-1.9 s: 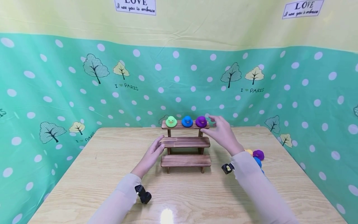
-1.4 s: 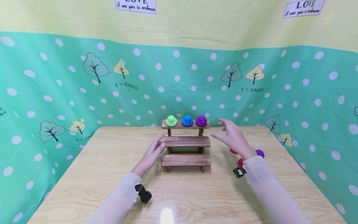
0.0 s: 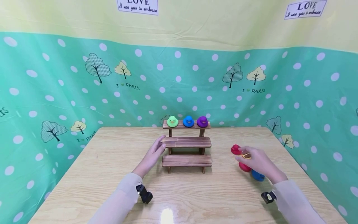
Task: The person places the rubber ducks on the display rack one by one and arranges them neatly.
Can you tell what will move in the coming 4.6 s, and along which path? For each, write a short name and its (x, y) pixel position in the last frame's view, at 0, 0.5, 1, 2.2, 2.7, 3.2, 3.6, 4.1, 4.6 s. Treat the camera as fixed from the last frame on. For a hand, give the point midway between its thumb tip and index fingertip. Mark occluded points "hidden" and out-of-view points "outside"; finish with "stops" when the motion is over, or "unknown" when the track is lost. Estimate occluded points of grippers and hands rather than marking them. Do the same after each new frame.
red rubber duck: (245, 167) (245, 164) (245, 164) (243, 162) (239, 158) (233, 153) (227, 149) (218, 145) (204, 142)
right hand: (237, 155) (240, 162) (240, 165) (240, 165) (236, 160) (231, 155) (225, 151) (215, 147) (200, 144)

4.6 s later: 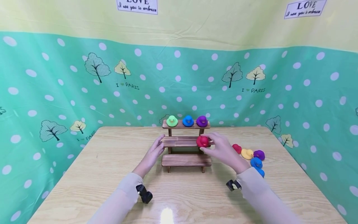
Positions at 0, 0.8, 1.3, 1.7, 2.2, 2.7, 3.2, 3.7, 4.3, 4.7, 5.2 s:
red rubber duck: (203, 142) (180, 140) (174, 140) stops
right hand: (199, 144) (176, 141) (169, 141) (168, 141) (168, 140) (169, 139) (172, 141) (178, 142) (190, 145) (206, 149) (225, 158)

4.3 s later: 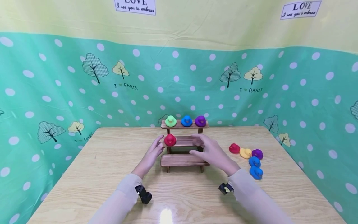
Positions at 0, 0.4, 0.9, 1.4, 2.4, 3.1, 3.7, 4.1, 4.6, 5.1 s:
blue rubber duck: (256, 173) (256, 173) hidden hidden (259, 172) (259, 172) (253, 167) (246, 161) (230, 153) (213, 146)
right hand: (189, 144) (204, 148) (224, 157) (240, 166) (255, 173) (255, 174) (250, 169) (242, 163) (227, 155) (209, 147)

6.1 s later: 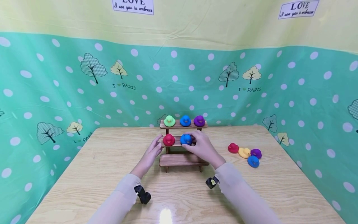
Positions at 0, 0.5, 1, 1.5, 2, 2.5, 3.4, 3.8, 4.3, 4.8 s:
right hand: (182, 141) (180, 141) (181, 139) (182, 140) (186, 140) (198, 140) (223, 141) (228, 143) (229, 144) (230, 147)

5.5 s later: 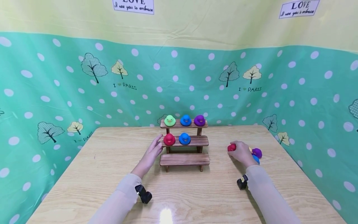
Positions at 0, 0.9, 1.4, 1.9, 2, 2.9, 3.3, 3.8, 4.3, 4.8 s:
red rubber duck: (232, 147) (231, 147) (229, 146) (225, 144) (223, 143) (209, 140) (203, 140) stops
right hand: (229, 149) (228, 149) (225, 146) (221, 144) (219, 143) (205, 141) (199, 141) stops

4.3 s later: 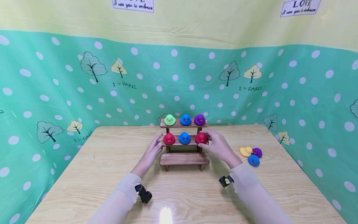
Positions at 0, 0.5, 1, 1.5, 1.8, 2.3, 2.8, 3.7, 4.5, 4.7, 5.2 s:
right hand: (198, 140) (198, 140) (201, 140) (209, 143) (217, 146) (230, 150) (242, 154) (251, 160) (252, 161) (252, 161) (248, 160)

